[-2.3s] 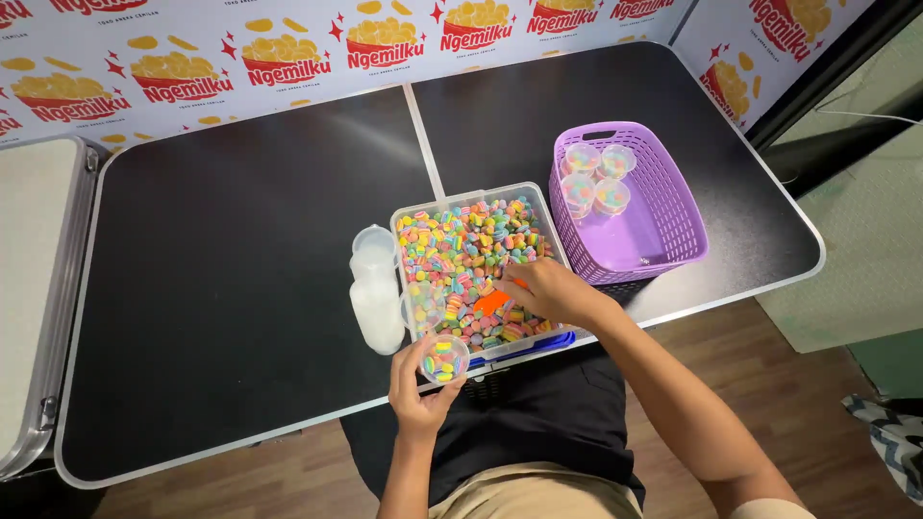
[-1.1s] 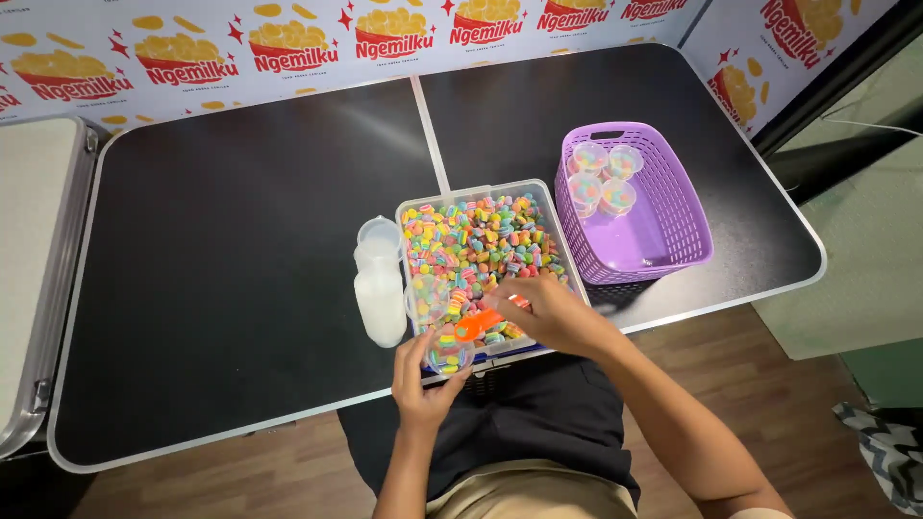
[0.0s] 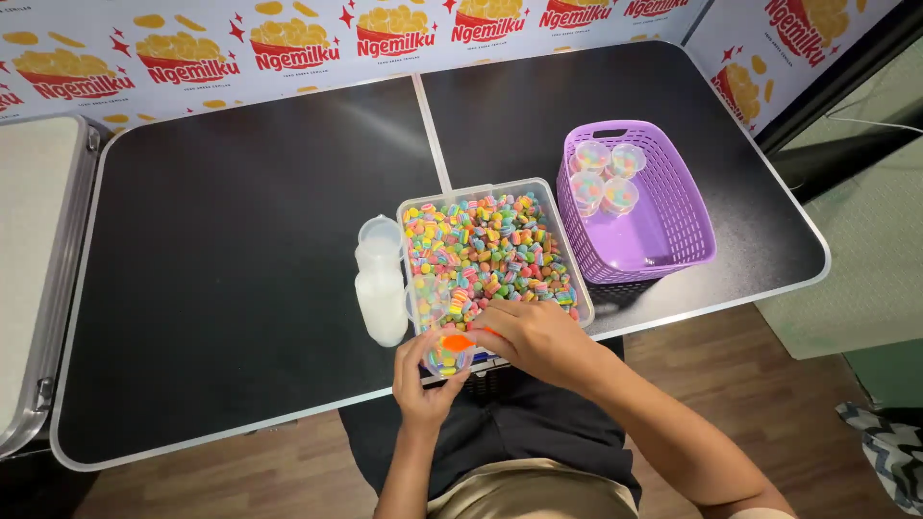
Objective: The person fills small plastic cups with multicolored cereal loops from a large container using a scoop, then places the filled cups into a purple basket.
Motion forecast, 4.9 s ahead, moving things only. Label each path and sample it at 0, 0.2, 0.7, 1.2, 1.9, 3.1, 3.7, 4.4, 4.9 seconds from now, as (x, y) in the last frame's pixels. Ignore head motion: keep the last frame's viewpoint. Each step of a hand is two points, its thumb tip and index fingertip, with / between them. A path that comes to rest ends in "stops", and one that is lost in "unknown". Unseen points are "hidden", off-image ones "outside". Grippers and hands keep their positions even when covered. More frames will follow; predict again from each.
orange plastic scoop: (477, 337) (478, 337) (475, 341) (474, 340) (511, 286) (486, 282) (496, 282) (485, 286) (501, 288)
right hand: (475, 336)/(478, 332) (474, 339)/(483, 334) (474, 341)/(483, 337) (477, 342)/(489, 337) (519, 282)/(525, 283) (481, 278)/(487, 279) (489, 275)/(494, 280) (481, 283)/(485, 286) (502, 281)/(513, 286)

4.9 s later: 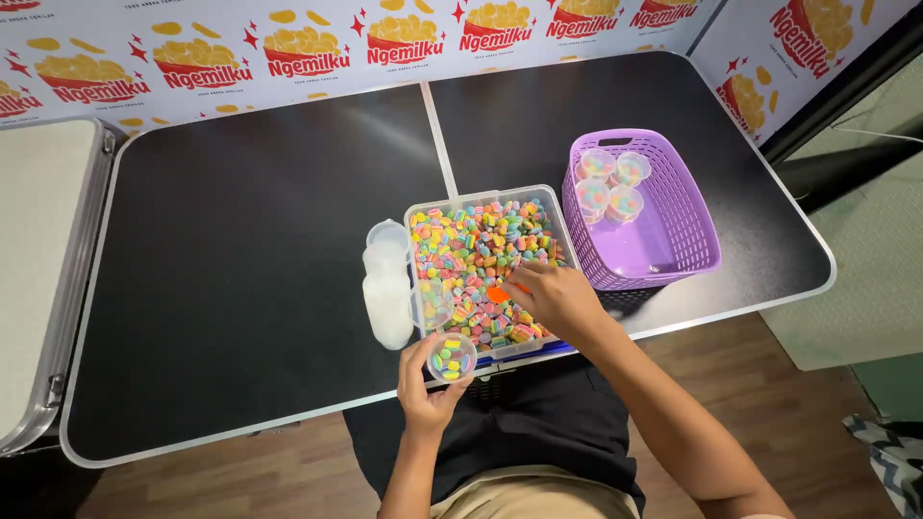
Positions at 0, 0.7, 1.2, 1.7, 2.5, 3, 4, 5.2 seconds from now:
orange plastic scoop: (506, 293) (500, 299) (499, 309) (512, 299) (483, 331) (471, 344) (474, 345) (512, 310)
right hand: (507, 285)/(517, 291) (522, 288)/(516, 298) (495, 299)/(494, 293) (511, 289)/(531, 299) (482, 328)/(484, 328) (485, 347)/(484, 340) (493, 344)/(491, 346) (517, 304)/(526, 308)

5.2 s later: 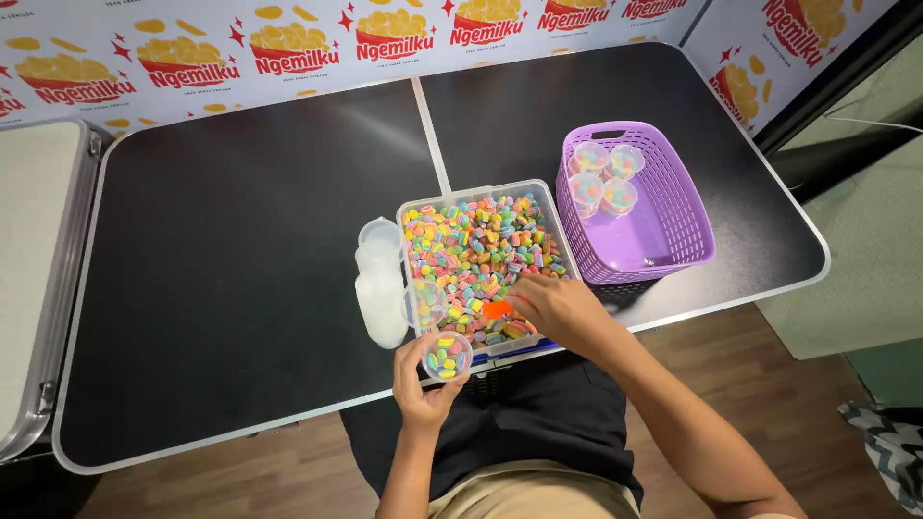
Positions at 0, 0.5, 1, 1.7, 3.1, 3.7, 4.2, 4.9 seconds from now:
orange plastic scoop: (506, 307) (500, 313) (499, 293) (500, 283) (491, 277) (492, 272) (492, 281) (485, 282)
right hand: (511, 300)/(521, 304) (498, 307)/(501, 305) (529, 282)/(518, 297) (526, 288)/(516, 285) (491, 271)/(502, 273) (494, 269)/(504, 268) (494, 276)/(499, 272) (481, 275)/(486, 281)

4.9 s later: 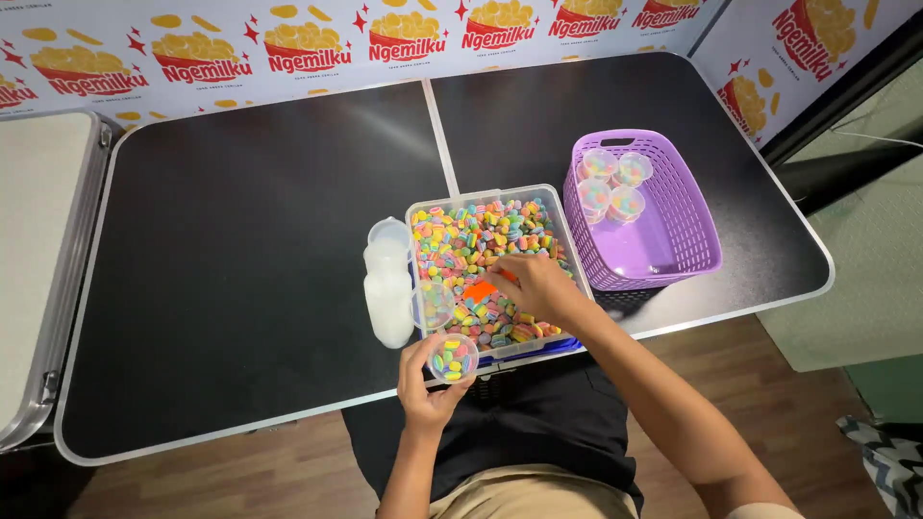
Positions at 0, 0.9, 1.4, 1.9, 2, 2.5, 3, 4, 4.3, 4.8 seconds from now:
orange plastic scoop: (492, 284) (485, 280) (451, 291) (470, 285) (467, 288) (453, 300) (464, 297) (491, 281) (493, 308) (479, 337)
right hand: (488, 277)/(493, 283) (483, 270)/(488, 279) (456, 290)/(462, 284) (456, 278)/(473, 293) (457, 280)/(480, 295) (454, 290)/(473, 297) (454, 289)/(481, 298) (487, 266)/(519, 282) (488, 294)/(513, 310) (474, 331)/(487, 335)

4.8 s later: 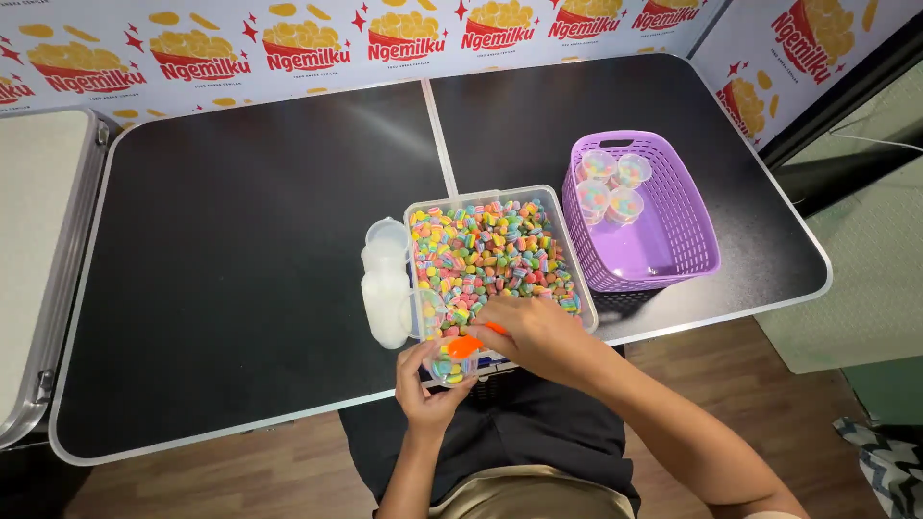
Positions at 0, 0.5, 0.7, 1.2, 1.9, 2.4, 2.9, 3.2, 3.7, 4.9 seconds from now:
orange plastic scoop: (477, 339) (471, 347) (466, 353) (470, 352) (477, 349) (471, 347) (467, 350) (471, 345) (501, 320) (562, 325)
right hand: (472, 333)/(486, 337) (481, 342)/(487, 347) (481, 351)/(473, 351) (481, 353)/(489, 351) (485, 345)/(495, 346) (490, 353)/(477, 353) (481, 351)/(484, 350) (487, 349)/(472, 348) (518, 322)/(514, 322) (572, 337)/(582, 314)

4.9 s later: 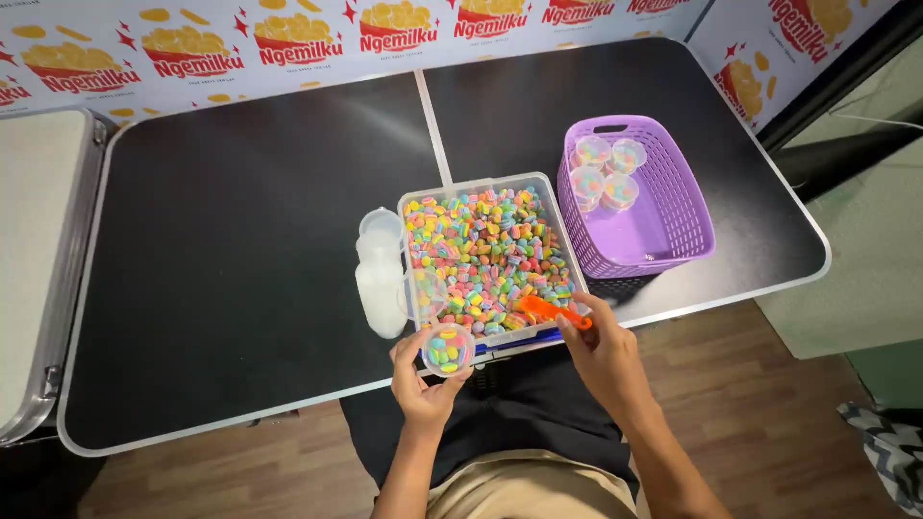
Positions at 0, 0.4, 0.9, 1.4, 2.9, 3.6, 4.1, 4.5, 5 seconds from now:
small clear plastic cup with hinged lid: (447, 350) (456, 352) (497, 365) (509, 379) (517, 390) (537, 390) (522, 394) (526, 384) (533, 383)
left hand: (468, 367)/(425, 335) (475, 374)/(434, 330) (518, 393)/(464, 327) (528, 411)/(484, 351) (534, 417)/(494, 377) (557, 447)/(522, 386) (502, 371)/(502, 338) (513, 380)/(530, 353) (530, 395)/(527, 347)
right hand: (565, 323)/(575, 301) (596, 319)/(613, 292) (619, 316)/(615, 303) (554, 351)/(522, 315) (538, 389)/(513, 362) (544, 353)/(549, 373) (531, 360)/(539, 383) (539, 352)/(544, 373) (547, 349)/(554, 373)

